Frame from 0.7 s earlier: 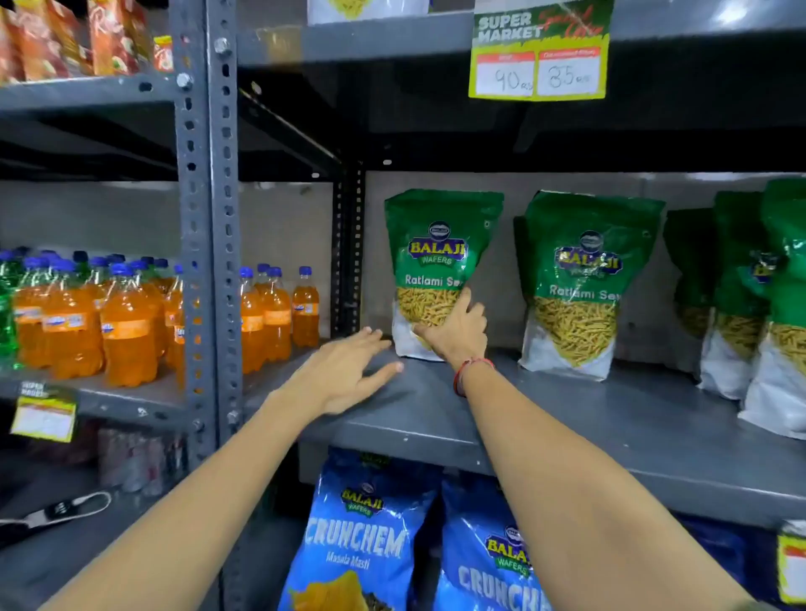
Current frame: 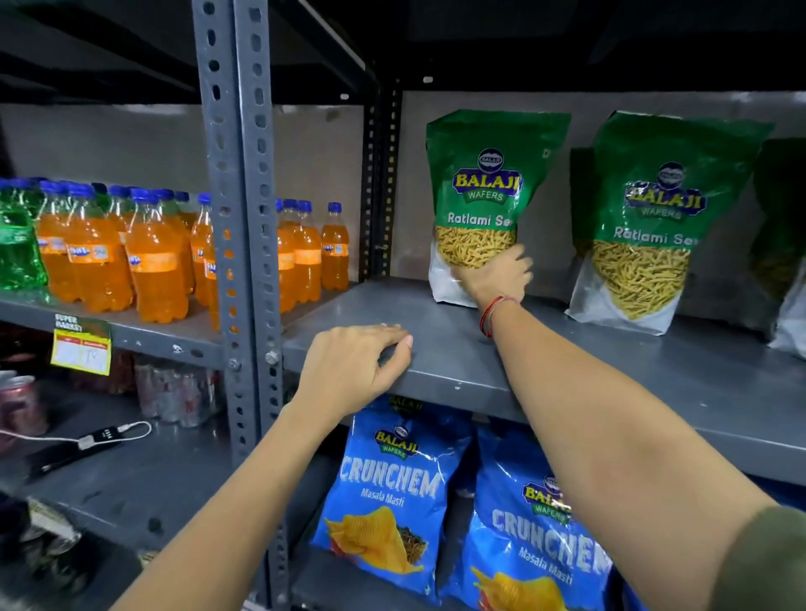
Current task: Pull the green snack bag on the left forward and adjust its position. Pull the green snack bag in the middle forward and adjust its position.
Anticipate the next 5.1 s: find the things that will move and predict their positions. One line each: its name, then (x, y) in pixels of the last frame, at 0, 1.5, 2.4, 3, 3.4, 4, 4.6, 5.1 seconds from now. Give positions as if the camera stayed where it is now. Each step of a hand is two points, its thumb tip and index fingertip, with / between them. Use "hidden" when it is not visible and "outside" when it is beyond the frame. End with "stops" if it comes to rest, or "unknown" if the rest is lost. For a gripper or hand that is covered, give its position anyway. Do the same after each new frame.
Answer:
green Balaji Ratlami Sev bag: (486, 208) (481, 209) (475, 207) (471, 208) (471, 206) (465, 204) stops
left hand: (406, 336)/(406, 343) (414, 358)/(386, 337) (419, 377)/(389, 343) (420, 373)/(385, 337) (416, 357)/(392, 323) (629, 384)/(573, 372) (625, 380)/(568, 388) (624, 379)/(572, 385)
right hand: (452, 263)/(513, 253) (446, 289)/(513, 268) (452, 325)/(494, 263) (444, 295)/(481, 258) (444, 300)/(486, 257) (626, 267)/(687, 255) (604, 279)/(690, 272) (618, 288)/(710, 275)

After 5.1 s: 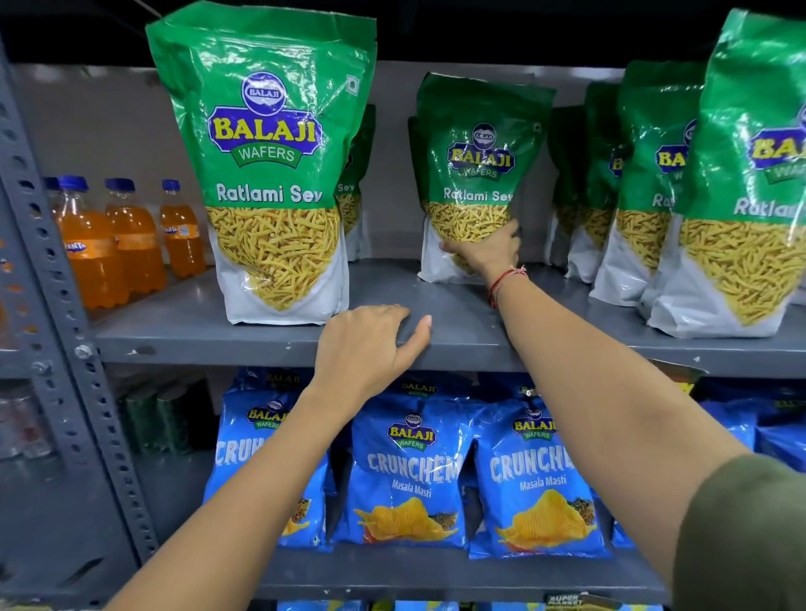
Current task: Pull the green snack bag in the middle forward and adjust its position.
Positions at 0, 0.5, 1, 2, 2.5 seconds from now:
green Balaji Ratlami Sev bag: (477, 180) (496, 176) (519, 171) (510, 174) (514, 177)
left hand: (426, 315)/(400, 329) (454, 353)/(401, 322) stops
right hand: (444, 241)/(513, 223) (453, 257)/(533, 231) (465, 285)/(556, 232) (473, 262)/(540, 222) (474, 259)/(542, 221)

